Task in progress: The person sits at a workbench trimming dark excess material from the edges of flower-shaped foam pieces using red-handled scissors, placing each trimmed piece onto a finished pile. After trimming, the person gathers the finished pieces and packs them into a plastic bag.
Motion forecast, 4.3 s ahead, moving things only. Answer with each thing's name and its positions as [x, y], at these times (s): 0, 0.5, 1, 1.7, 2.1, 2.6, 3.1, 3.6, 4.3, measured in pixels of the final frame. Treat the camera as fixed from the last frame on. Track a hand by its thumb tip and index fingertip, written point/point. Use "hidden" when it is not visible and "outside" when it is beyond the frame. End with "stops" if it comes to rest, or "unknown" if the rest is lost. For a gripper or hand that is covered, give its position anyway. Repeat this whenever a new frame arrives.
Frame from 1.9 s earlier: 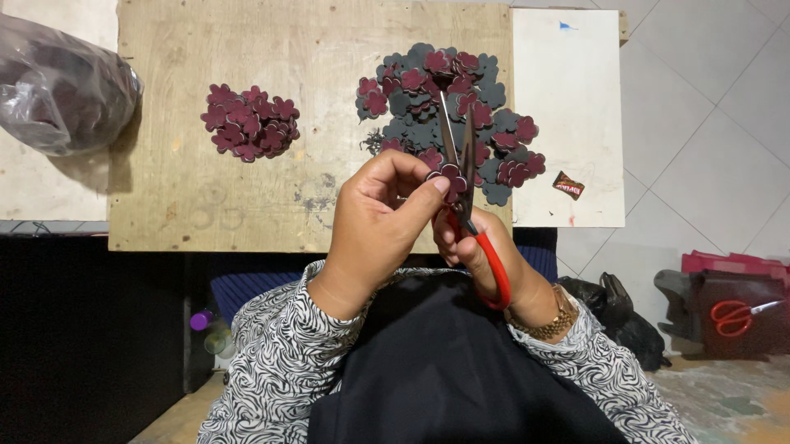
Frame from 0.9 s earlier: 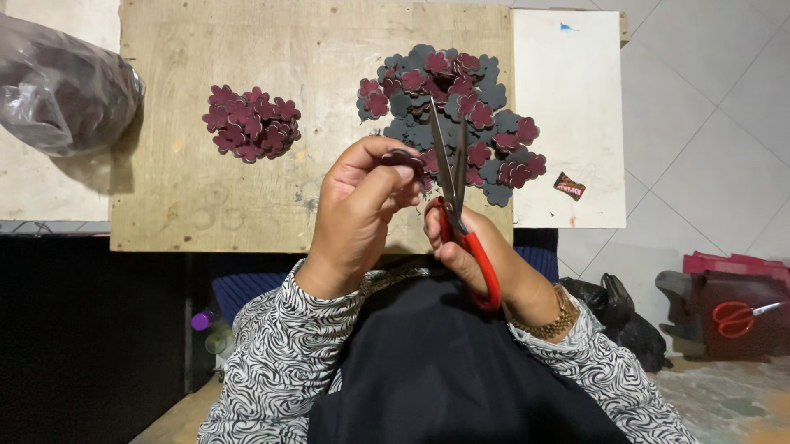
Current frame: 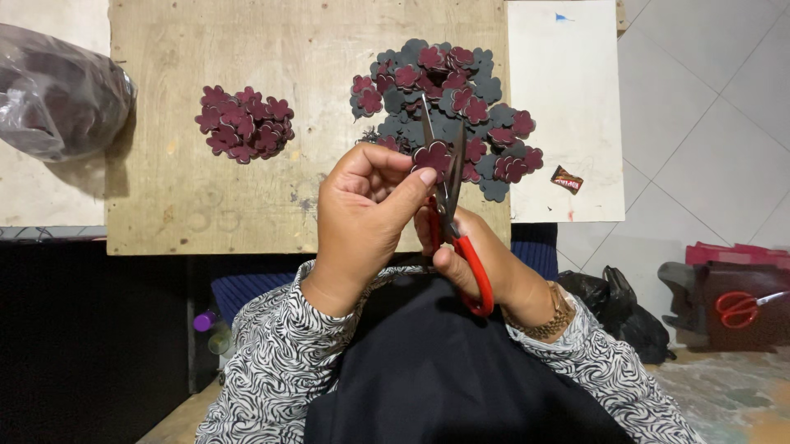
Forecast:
single maroon foam flower: [432, 160] [436, 157] [428, 162] [449, 166] [445, 175] [448, 176] [449, 187] [452, 180] [440, 175]
left hand: [425, 175]/[411, 169] [429, 174]/[414, 170] [424, 174]/[410, 169] [437, 173]/[433, 168] [439, 177]/[435, 165] [438, 179]/[437, 174] [441, 185]/[435, 191] [444, 179]/[440, 184] [432, 174]/[427, 172]
right hand: [442, 259]/[427, 240] [450, 256]/[434, 243] [452, 253]/[440, 247] [468, 253]/[433, 238] [464, 256]/[419, 228] [460, 253]/[416, 226] [459, 258]/[419, 233] [470, 247]/[426, 231] [466, 248]/[440, 241]

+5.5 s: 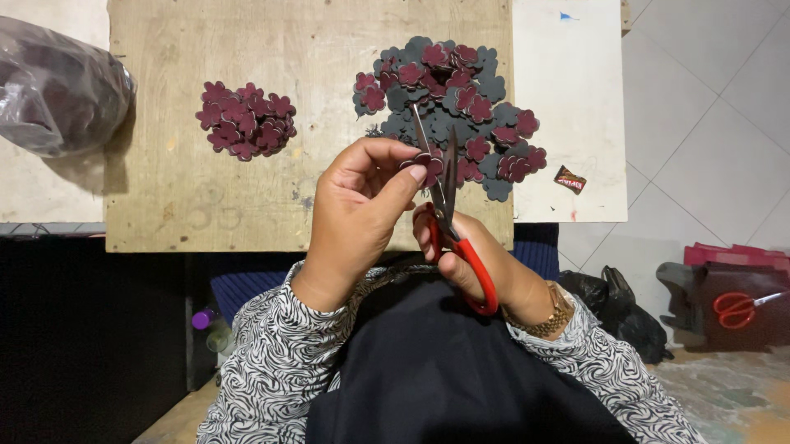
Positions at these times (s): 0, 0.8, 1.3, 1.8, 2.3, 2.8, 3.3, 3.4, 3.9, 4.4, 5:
single maroon foam flower: [422, 168] [421, 173] [422, 173] [423, 176] [438, 186] [442, 188] [442, 191] [444, 191] [439, 186] [426, 179] [402, 168]
left hand: [417, 172]/[413, 155] [421, 179]/[400, 140] [422, 179]/[399, 143] [422, 182]/[408, 158] [433, 191]/[427, 182] [433, 192]/[428, 188] [439, 194]/[427, 198] [439, 193]/[429, 197] [433, 188]/[422, 190] [422, 182]/[411, 178] [399, 176]/[400, 160]
right hand: [450, 266]/[424, 243] [451, 266]/[430, 256] [459, 264]/[434, 254] [459, 266]/[435, 252] [468, 267]/[421, 242] [465, 264]/[430, 248] [466, 256]/[427, 243] [466, 256]/[429, 245] [463, 252]/[437, 248] [457, 248]/[437, 249] [450, 253]/[417, 224]

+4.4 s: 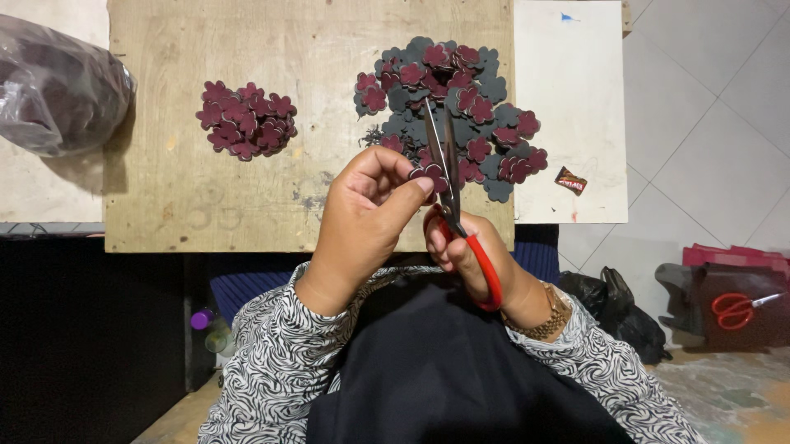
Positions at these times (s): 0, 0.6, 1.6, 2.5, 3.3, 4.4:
single maroon foam flower: [428, 180] [405, 169] [430, 179] [420, 172] [417, 171] [427, 185]
left hand: [425, 183]/[414, 179] [402, 177]/[403, 161] [414, 178]/[418, 169] [414, 178]/[400, 166] [412, 173]/[386, 145] [420, 188]/[416, 170]
right hand: [459, 250]/[439, 249] [452, 254]/[419, 225] [456, 273]/[417, 227] [446, 265]/[424, 247] [449, 255]/[437, 252] [453, 268]/[407, 237]

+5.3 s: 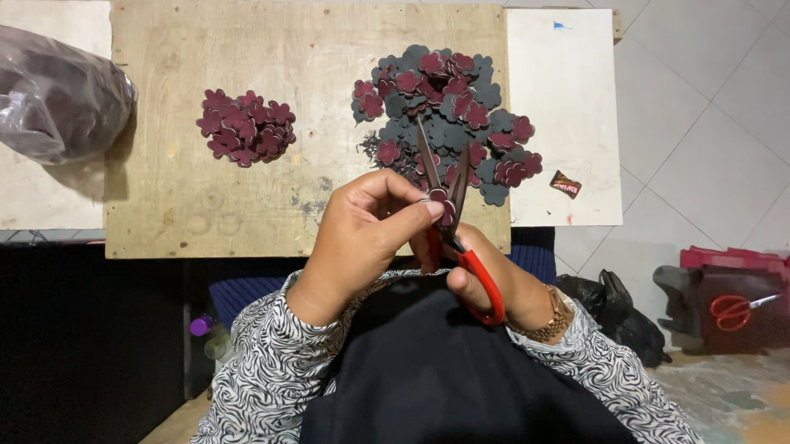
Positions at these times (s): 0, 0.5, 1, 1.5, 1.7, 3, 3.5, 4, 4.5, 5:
red-handled scissors: [452, 239] [457, 229] [453, 228] [460, 215] [458, 217] [453, 208] [477, 183] [479, 149] [469, 147] [449, 147]
single maroon foam flower: [438, 206] [448, 196] [440, 194] [424, 184] [420, 179] [387, 156] hidden hidden hidden hidden
clear plastic bag of foam flowers: [65, 97] [65, 97] [65, 97] [65, 97] [65, 97] [65, 97] [65, 97] [65, 97] [63, 86] [174, 144]
left hand: [432, 209]/[425, 209] [439, 199]/[433, 202] [434, 195]/[428, 196] [421, 189]/[416, 179] [419, 190]/[414, 159] [380, 157]/[375, 151] [295, 120]/[218, 92] [305, 108]/[271, 92] [105, 117]/outside [236, 153]/[223, 135]
right hand: [459, 281]/[426, 261] [470, 267]/[430, 254] [467, 265]/[439, 259] [465, 240]/[435, 239] [462, 246]/[432, 242] [441, 231]/[436, 232] [456, 199]/[465, 199] [470, 179]/[491, 168] [469, 176]/[493, 153] [358, 188]/[355, 159]

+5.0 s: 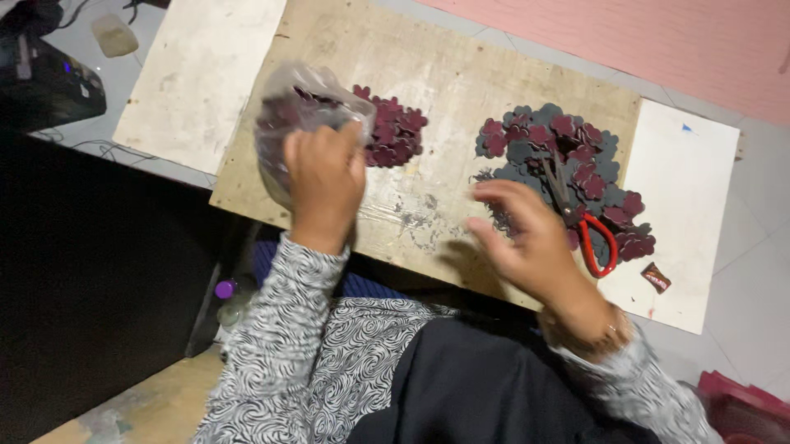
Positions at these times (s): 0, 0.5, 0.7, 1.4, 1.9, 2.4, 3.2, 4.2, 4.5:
clear plastic bag of foam flowers: [311, 127] [331, 156] [330, 162] [332, 157] [325, 150] [309, 132] [318, 147] [284, 172] [313, 147]
small pile of maroon foam flowers: [389, 128] [389, 128] [389, 128] [391, 124] [412, 124] [392, 121] [320, 141] hidden hidden
few loose maroon foam flowers: hidden hidden hidden hidden hidden hidden [386, 115] [366, 105] [360, 104]
left hand: [358, 152]/[356, 133] [337, 199]/[286, 165] [293, 194]/[287, 203] [314, 135]/[322, 106] [324, 122]/[313, 74] [352, 166]/[332, 103] [352, 218]/[354, 209] [233, 115]/[241, 125] [271, 62]/[272, 67]
right hand: [472, 224]/[477, 197] [362, 183]/[394, 131] [390, 160]/[397, 142] [374, 160]/[369, 129] [399, 106]/[404, 105] [392, 97]/[378, 103] [288, 133]/[328, 111] [342, 151]/[352, 102] [354, 172]/[359, 141]

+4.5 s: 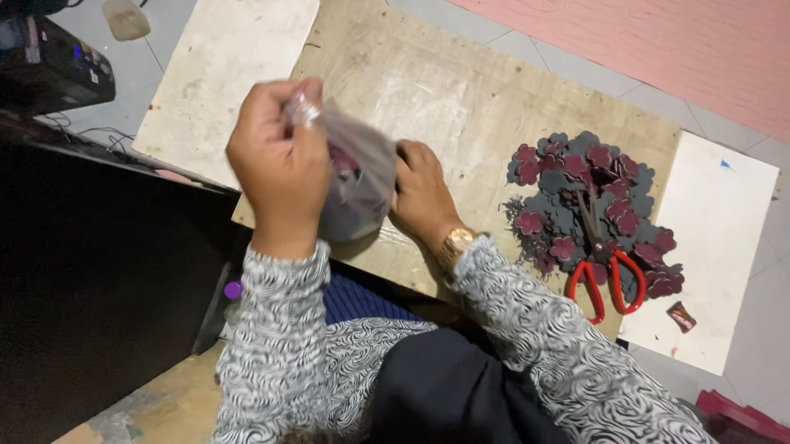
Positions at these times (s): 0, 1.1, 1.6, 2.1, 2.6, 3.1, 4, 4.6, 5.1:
red-handled scissors: [597, 247] [597, 247] [597, 247] [597, 247] [597, 247] [597, 247] [592, 249] [611, 247] [637, 236]
clear plastic bag of foam flowers: [349, 173] [367, 131] [370, 133] [301, 90] [224, 43] stops
large pile of grey and maroon foam flowers: [588, 210] [588, 210] [588, 210] [588, 210] [588, 210] [588, 210] [599, 219] [604, 224] [610, 222]
few loose maroon foam flowers: [391, 118] [369, 119] hidden hidden hidden hidden hidden hidden hidden
left hand: [312, 84]/[312, 88] [359, 170]/[354, 160] [316, 97]/[326, 106] unknown
right hand: [377, 184]/[384, 153] [400, 105]/[372, 96] [429, 285]/[433, 273] [419, 279]/[426, 270] [420, 277]/[428, 269] [519, 257]/[538, 248] [574, 273]/[608, 270] [586, 273]/[614, 276] [605, 265]/[621, 270]

